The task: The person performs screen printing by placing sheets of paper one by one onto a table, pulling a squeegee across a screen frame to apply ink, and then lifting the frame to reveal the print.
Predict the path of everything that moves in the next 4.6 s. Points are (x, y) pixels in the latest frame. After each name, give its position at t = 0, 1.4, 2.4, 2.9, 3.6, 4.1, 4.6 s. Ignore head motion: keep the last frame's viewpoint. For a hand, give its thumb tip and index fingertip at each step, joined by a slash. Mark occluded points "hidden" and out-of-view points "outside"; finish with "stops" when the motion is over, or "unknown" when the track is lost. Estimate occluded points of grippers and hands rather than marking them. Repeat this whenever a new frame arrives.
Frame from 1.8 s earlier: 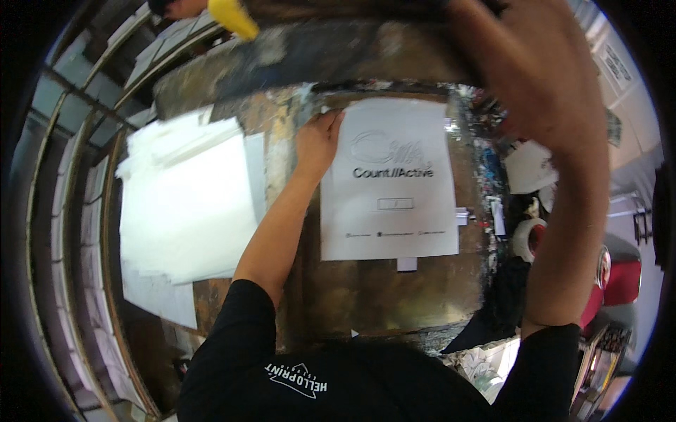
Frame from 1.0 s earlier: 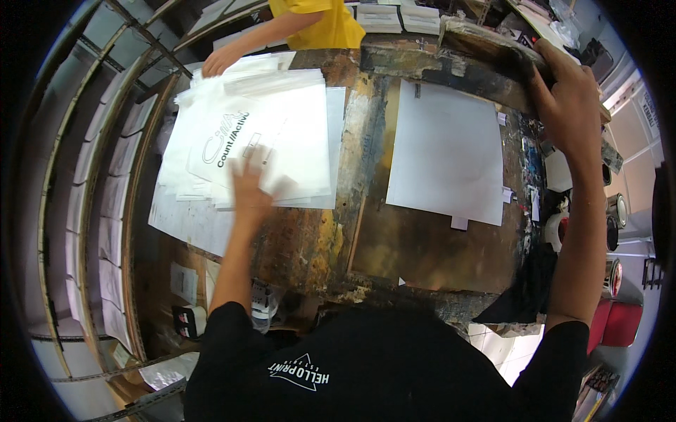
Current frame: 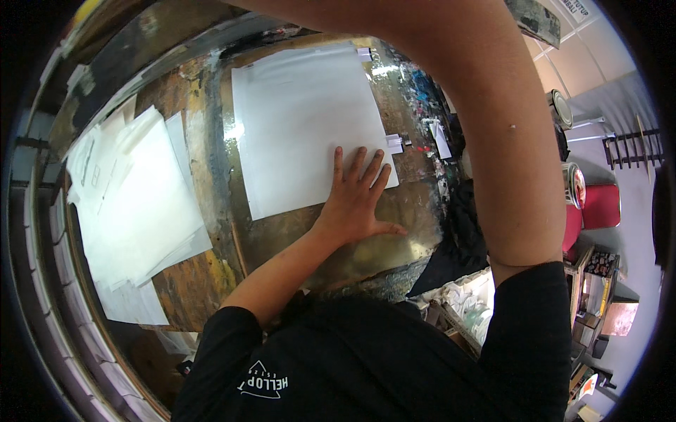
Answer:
ink-stained screen printing frame: hidden (307, 132) (294, 126) (163, 50) (183, 61) (192, 71) (149, 95)
wooden squeegee: hidden (299, 58) (329, 187) outside outside outside (125, 56)
white sheet: (308, 132) hidden hidden (310, 126) (191, 181) (123, 209) (123, 209)
white sheet: (148, 206) (148, 206) (148, 206) (148, 206) (148, 206) (178, 178) (312, 133)
left hand: (400, 235)/(383, 166) (278, 260)/(228, 222) (241, 238)/(197, 201) (242, 79)/(232, 69) (129, 221)/(137, 222) (229, 238)/(192, 197) (389, 227)/(370, 161)

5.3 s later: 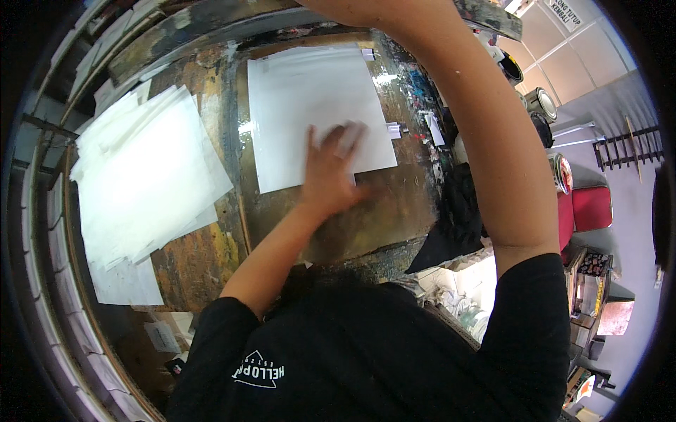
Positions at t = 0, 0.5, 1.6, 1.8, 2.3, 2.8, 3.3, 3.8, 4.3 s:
ink-stained screen printing frame: (232, 26) (319, 110) (317, 107) (311, 90) outside outside (250, 25) (243, 17) outside
wooden squeegee: (312, 119) (337, 155) (332, 128) (340, 140) outside outside outside outside hidden
white sheet: (317, 116) hidden hidden hidden (320, 116) (250, 122) (114, 195) stops
white sheet: (158, 179) (158, 179) (158, 179) (158, 179) (158, 179) (158, 179) (158, 179) (313, 118) (320, 116)
left hand: (376, 189)/(352, 128) (277, 220)/(233, 189) (277, 222)/(230, 186) (254, 195)/(204, 164) (259, 72)/(253, 64) (183, 135)/(183, 139) (174, 212)/(146, 196) (370, 206)/(348, 147) (381, 215)/(372, 152)
right hand: outside (349, 164)/(336, 135) (344, 130)/(327, 105) (343, 150)/(344, 125) outside outside outside outside outside

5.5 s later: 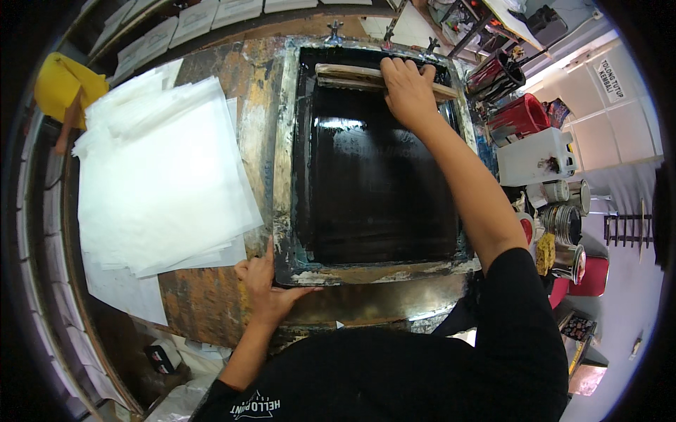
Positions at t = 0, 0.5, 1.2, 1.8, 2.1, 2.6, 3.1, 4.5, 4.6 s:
ink-stained screen printing frame: (375, 164) (373, 174) (410, 185) (402, 91) (375, 78) (360, 116) (451, 154) (377, 167) (383, 166)
wooden squeegee: (386, 81) (387, 161) (431, 220) (451, 177) (463, 146) (484, 77) (483, 45) (392, 226) (389, 233)
white sheet: hidden hidden (372, 281) (378, 166) (263, 177) (133, 226) (133, 226) (133, 226) hidden
white sheet: (174, 174) (174, 174) (174, 174) (174, 174) (174, 174) (211, 166) (376, 168) hidden hidden
left hand: (318, 289)/(271, 237) (318, 280)/(274, 232) (276, 258)/(226, 194) (308, 89)/(303, 86) (171, 203)/(178, 205) (241, 231)/(201, 194) (416, 271)/(410, 206) (315, 273)/(273, 227) (313, 274)/(273, 228)
right hand: (390, 87)/(385, 67) (394, 168)/(390, 153) (413, 230)/(449, 203) outside/(527, 55) unknown

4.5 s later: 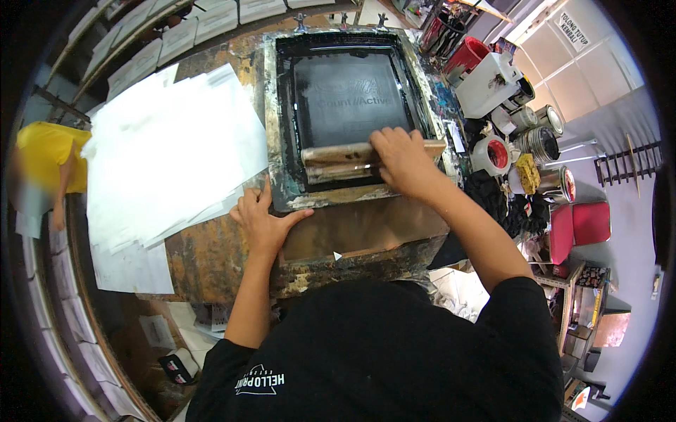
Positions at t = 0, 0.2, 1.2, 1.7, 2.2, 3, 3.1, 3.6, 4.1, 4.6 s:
ink-stained screen printing frame: (349, 114) (354, 114) (356, 109) (344, 7) outside (323, 19) (330, 8) (388, 0) (352, 2) (353, 111)
wooden squeegee: (370, 157) (368, 163) (376, 141) outside outside outside outside outside outside (361, 89)
white sheet: hidden hidden hidden (371, 94) (358, 94) (159, 186) stops
white sheet: (185, 158) (185, 158) (185, 158) (185, 158) (185, 158) (225, 125) (240, 124) (357, 114) (367, 109) hidden
left hand: (310, 217)/(268, 179) (308, 219)/(268, 180) (310, 210)/(261, 172) (273, 71)/(257, 63) (285, 69)/(280, 78) (270, 187)/(236, 149) (305, 189)/(278, 141) (408, 205)/(395, 148) (398, 162)/(372, 114) (310, 217)/(265, 182)
right hand: (384, 165)/(375, 144) (379, 164)/(369, 153) (386, 143)/(376, 121) outside outside outside outside outside outside (371, 106)/(365, 82)

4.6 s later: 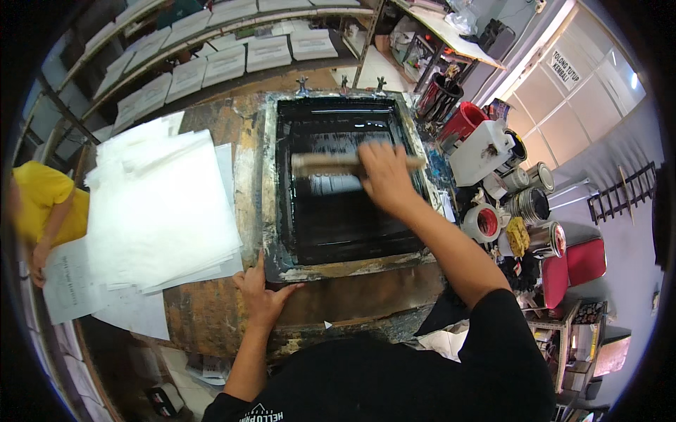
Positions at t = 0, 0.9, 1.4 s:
wooden squeegee: (357, 162) (345, 144) (361, 240)
right hand: (366, 179)/(361, 156) (350, 150)/(345, 136) (370, 240)/(364, 234)

